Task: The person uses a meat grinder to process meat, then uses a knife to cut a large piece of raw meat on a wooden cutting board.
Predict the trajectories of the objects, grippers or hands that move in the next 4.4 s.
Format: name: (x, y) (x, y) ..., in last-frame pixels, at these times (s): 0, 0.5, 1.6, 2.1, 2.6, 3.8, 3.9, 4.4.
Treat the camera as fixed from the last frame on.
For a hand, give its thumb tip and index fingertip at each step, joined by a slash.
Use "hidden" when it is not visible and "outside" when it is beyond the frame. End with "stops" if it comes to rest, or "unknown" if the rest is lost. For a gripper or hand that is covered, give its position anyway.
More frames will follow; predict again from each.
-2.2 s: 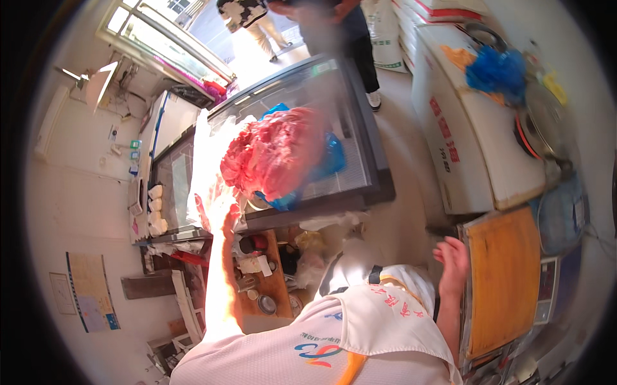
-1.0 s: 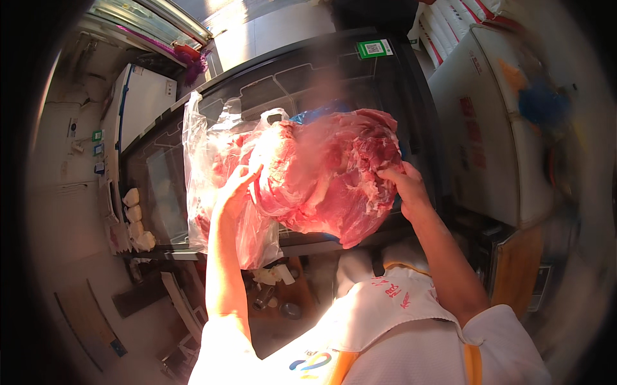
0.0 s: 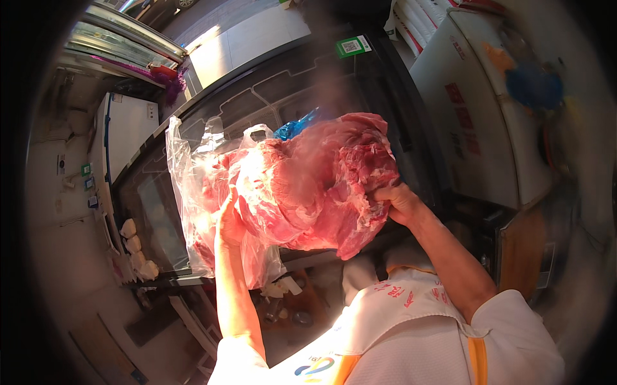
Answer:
large piece of raw meat: (314, 187) (316, 185) (409, 231) (538, 285) (526, 285) (525, 285) (525, 285) (517, 278)
left hand: (239, 190)/(250, 180) (236, 191)/(262, 179) (282, 239)/(279, 177) (544, 259)/(537, 238) (544, 252)/(534, 248) (530, 279)/(544, 275) (530, 278)/(544, 275) (527, 278)/(542, 270)
right hand: (374, 198)/(364, 174) (366, 198)/(358, 176) (452, 245)/(447, 212) (534, 309)/(539, 295) (515, 308)/(519, 304) (510, 307)/(513, 301) (509, 306)/(513, 301) (494, 303)/(502, 300)

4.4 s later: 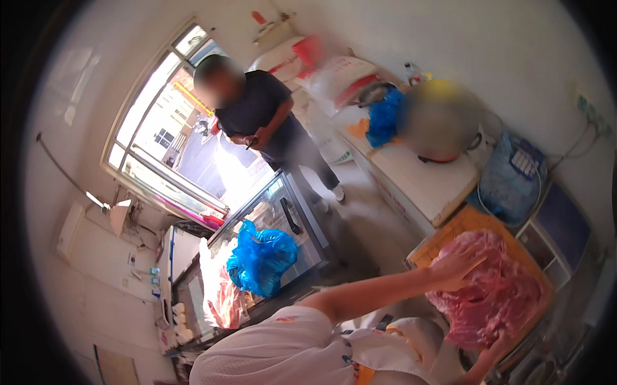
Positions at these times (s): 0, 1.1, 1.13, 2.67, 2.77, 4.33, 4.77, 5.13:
large piece of raw meat: (485, 289) (499, 274) (498, 274) hidden hidden (489, 270) stops
large filled blue plastic bag: (261, 258) (261, 258) (261, 258) (271, 261) (271, 264) (279, 265) (260, 264) (274, 249)
left hand: (470, 279)/(487, 256) (310, 268)/(312, 265) (306, 267)/(308, 264) (257, 255)/(239, 249) (254, 255)/(242, 250) (264, 265)/(259, 265) (244, 247)/(241, 247) (297, 214)/(295, 201)
right hand: (493, 335)/(504, 327) (425, 264)/(437, 249) (413, 257)/(424, 241) (261, 248)/(258, 239) (261, 250)/(258, 237) (268, 250)/(266, 237) (340, 245)/(346, 240) (426, 345)/(435, 345)

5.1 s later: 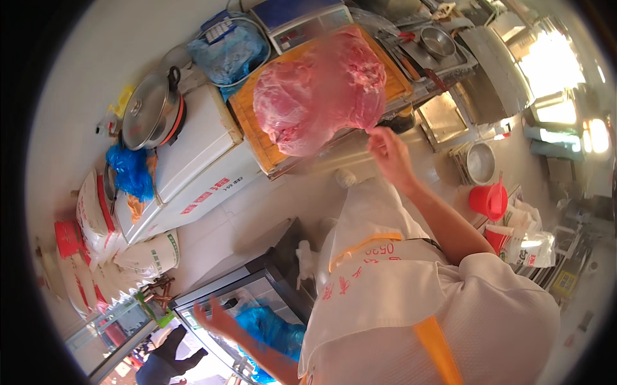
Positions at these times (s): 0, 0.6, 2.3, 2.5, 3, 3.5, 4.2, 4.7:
large piece of raw meat: (320, 92) (316, 98) (317, 98) (316, 93) (315, 96) (318, 102) (313, 103) (311, 106)
wooden-handled knife: (403, 60) (403, 60) (403, 60) (403, 60) (408, 70) (355, 84) (324, 97) (309, 108)
left hand: (213, 293)/(200, 293) (299, 101)/(287, 68) (248, 100)/(244, 103) (287, 80)/(277, 64) (278, 93)/(284, 76) (291, 83)/(286, 68) (278, 88)/(280, 79) (270, 87)/(268, 77)
right hand: (371, 146)/(372, 135) (355, 101)/(376, 91) (375, 92)/(375, 85) (402, 65)/(404, 63) (410, 78)/(417, 72) (359, 97)/(359, 99) (331, 112)/(336, 113) (315, 120)/(317, 122)

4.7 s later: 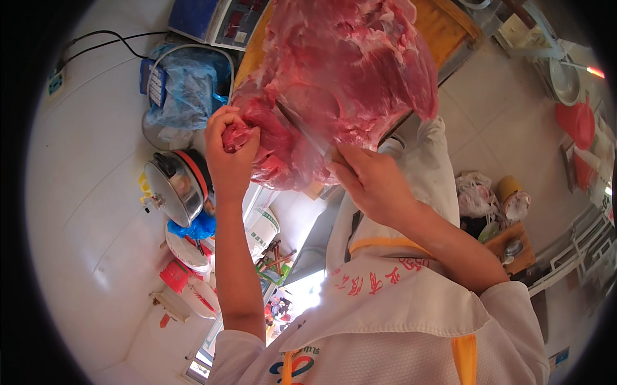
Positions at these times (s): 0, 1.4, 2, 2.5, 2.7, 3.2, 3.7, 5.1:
large piece of raw meat: (333, 82) (325, 91) (326, 100) (322, 104) (319, 108) (326, 97) (323, 97) (325, 104)
wooden-handled knife: (321, 144) (369, 161) (371, 182) (355, 216) (353, 224) (359, 204) (349, 215) (316, 144)
left hand: (255, 131)/(241, 125) (289, 161)/(297, 139) (269, 156)/(276, 142) (284, 155)/(287, 142) (265, 156)/(276, 140) (265, 151)/(277, 139) (264, 130)/(270, 123) (289, 145)/(294, 135)
right hand: (337, 167)/(341, 164) (393, 171)/(394, 172) (381, 188)/(385, 182) (376, 206)/(377, 202) (374, 212)/(378, 211) (370, 194)/(370, 187) (368, 204)/(369, 196) (321, 144)/(339, 128)

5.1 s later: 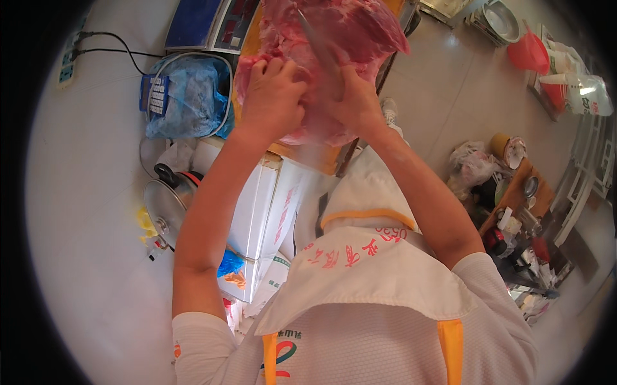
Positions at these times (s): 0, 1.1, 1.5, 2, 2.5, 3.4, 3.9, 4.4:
large piece of raw meat: (323, 56) (324, 56) (319, 60) (317, 62) (315, 61) (300, 62) (305, 69) (304, 75)
wooden-handled knife: (328, 65) (326, 131) (318, 140) (312, 131) (307, 124) (317, 120) (317, 160) (314, 172)
left hand: (299, 102)/(302, 92) (287, 109)/(287, 92) (285, 110)/(287, 95) (280, 115)/(282, 101) (279, 123)/(280, 111) (271, 125)/(274, 114) stops
right hand: (325, 102)/(338, 83) (340, 156)/(347, 153) (327, 154)/(336, 156) (325, 153)/(339, 157) (324, 151)/(339, 156) (323, 147)/(342, 152) (333, 186)/(339, 181) (330, 208)/(333, 195)

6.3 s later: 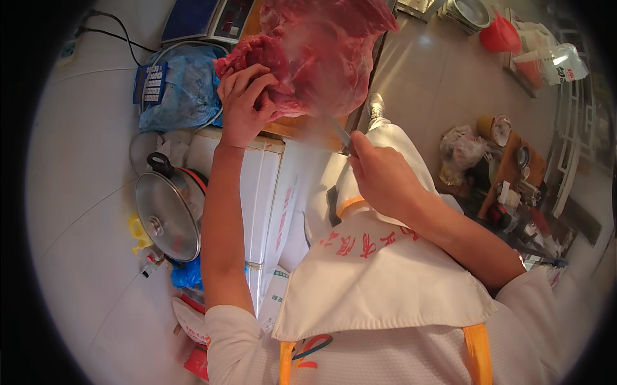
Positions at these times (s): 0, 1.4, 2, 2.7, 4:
large piece of raw meat: (313, 46) (310, 44) (318, 29) (317, 31) (317, 39)
wooden-handled knife: (345, 139) (346, 131) (338, 114) (343, 91) (317, 79)
left hand: (264, 97)/(275, 81) (261, 96)/(271, 80) (282, 75)/(265, 75) (267, 53)/(258, 36) (257, 61)/(252, 44)
right hand: (364, 165)/(363, 157) (349, 146)/(360, 143) (348, 135)/(352, 126) (357, 110)/(365, 110) (325, 97)/(336, 101)

